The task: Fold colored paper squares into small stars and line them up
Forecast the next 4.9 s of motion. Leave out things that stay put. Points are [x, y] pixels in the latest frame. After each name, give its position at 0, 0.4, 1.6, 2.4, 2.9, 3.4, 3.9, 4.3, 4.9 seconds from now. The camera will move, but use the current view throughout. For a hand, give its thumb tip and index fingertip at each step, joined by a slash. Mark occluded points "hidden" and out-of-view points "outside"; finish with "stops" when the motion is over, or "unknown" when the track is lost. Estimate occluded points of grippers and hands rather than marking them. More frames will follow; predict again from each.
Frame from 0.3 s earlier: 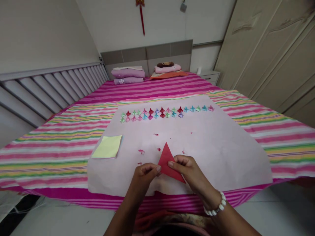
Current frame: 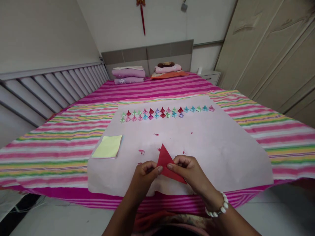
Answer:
red origami paper: [167, 164] [165, 167] [172, 181] [167, 172] [164, 175] [163, 178] [162, 177] [168, 167] [167, 164]
left hand: [164, 168]/[158, 176] [159, 167]/[158, 175] [165, 178]/[166, 184] [169, 169]/[167, 158] [163, 173]/[164, 161] [160, 163]/[161, 161] [161, 159]/[160, 154] [170, 170]/[168, 169] [163, 152]/[163, 154]
right hand: [167, 164]/[173, 170] [172, 162]/[170, 167] [169, 165]/[169, 166] [169, 165]/[164, 165] [172, 168]/[166, 168] [172, 170]/[164, 167] [163, 168]/[167, 171] [170, 158]/[174, 162] [167, 161]/[167, 161]

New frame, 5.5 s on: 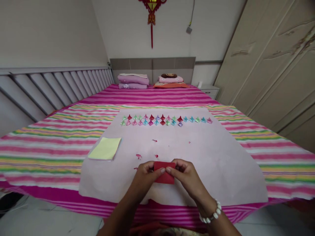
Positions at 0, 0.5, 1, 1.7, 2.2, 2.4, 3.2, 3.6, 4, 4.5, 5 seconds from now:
red origami paper: [164, 172] [163, 170] [161, 167] [167, 167] [167, 166] [168, 166] [169, 167] stops
left hand: [167, 169]/[167, 168] [167, 168]/[170, 166] [164, 164]/[169, 163] [168, 171]/[166, 165] [165, 172]/[166, 162] [163, 172]/[166, 164] [161, 173]/[167, 176] [164, 178]/[169, 178] [167, 177]/[165, 177] [166, 174]/[165, 162] [162, 173]/[164, 163]
right hand: [166, 168]/[169, 172] [168, 171]/[168, 168] [176, 168]/[173, 161] [166, 174]/[168, 174] [169, 171]/[170, 174] [169, 172]/[170, 173] [171, 174]/[171, 173] [170, 174]/[171, 174] [169, 174]/[170, 175] [167, 173]/[170, 177] [167, 175]/[170, 178]

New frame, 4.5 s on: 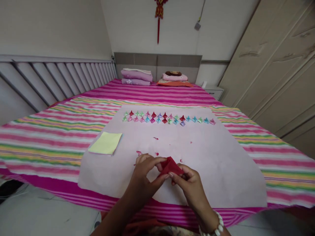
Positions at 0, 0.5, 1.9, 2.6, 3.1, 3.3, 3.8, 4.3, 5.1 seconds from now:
left hand: [167, 173]/[167, 160] [163, 171]/[166, 161] [166, 178]/[169, 178] [168, 177]/[163, 156] [167, 171]/[164, 176] [166, 167]/[161, 174] [167, 170]/[163, 162] [165, 172]/[167, 168] [165, 174]/[167, 172]
right hand: [169, 172]/[170, 176] [168, 173]/[171, 177] [168, 177]/[170, 177] [167, 171]/[169, 176] [167, 173]/[169, 177] [167, 172]/[169, 176] [169, 170]/[170, 174] [171, 171]/[176, 159] [169, 173]/[165, 170]

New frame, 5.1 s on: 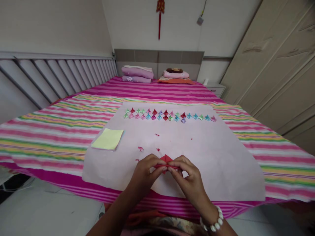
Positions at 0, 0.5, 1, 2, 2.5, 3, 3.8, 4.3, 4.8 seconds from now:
red origami paper: [167, 162] [166, 170] [166, 166] [170, 169] [169, 170] stops
left hand: [166, 167]/[168, 166] [167, 167]/[163, 168] [169, 168]/[166, 174] [168, 167]/[163, 174] [165, 162]/[163, 173] [167, 164]/[167, 176] [166, 164]/[163, 176] [162, 163]/[160, 174] [162, 163]/[159, 174]
right hand: [170, 167]/[167, 164] [169, 167]/[168, 170] [170, 164]/[170, 169] [171, 163]/[175, 172] [177, 156]/[173, 170] [175, 159]/[167, 160] [174, 164]/[168, 160] [170, 169]/[167, 165] [170, 168]/[171, 170]

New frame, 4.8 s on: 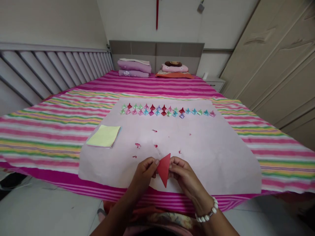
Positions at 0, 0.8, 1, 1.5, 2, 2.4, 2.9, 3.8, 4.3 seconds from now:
red origami paper: [164, 168] [163, 168] [163, 169] [166, 169] [164, 162] [164, 162] [163, 162] [161, 161] [166, 168]
left hand: [159, 160]/[156, 171] [160, 162]/[156, 172] [161, 163]/[156, 173] [162, 163]/[159, 172] [164, 166]/[167, 160] [160, 164]/[160, 160] [163, 164]/[165, 163] [162, 165]/[166, 156] [166, 169]/[168, 158]
right hand: [166, 165]/[168, 167] [166, 165]/[167, 164] [166, 165]/[166, 166] [166, 168]/[166, 167] [168, 166]/[167, 168] [168, 165]/[164, 163] [167, 166]/[164, 158] [168, 169]/[159, 160] [175, 168]/[167, 168]

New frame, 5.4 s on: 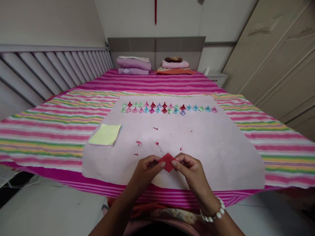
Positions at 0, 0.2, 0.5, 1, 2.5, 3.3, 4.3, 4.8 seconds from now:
red origami paper: [168, 162] [168, 162] [168, 166] [167, 171] [168, 169] [167, 171] [168, 168] [167, 166]
left hand: [165, 163]/[165, 165] [164, 162]/[164, 166] [163, 163]/[166, 159] [166, 163]/[163, 167] [165, 166]/[162, 165] [166, 168]/[169, 168] [167, 167]/[169, 172] [171, 170]/[168, 171]
right hand: [172, 161]/[174, 165] [171, 162]/[172, 163] [169, 163]/[171, 167] [166, 165]/[169, 170] [171, 171]/[173, 164] [168, 174]/[170, 169] [174, 171]/[172, 168] [169, 170]/[169, 163]

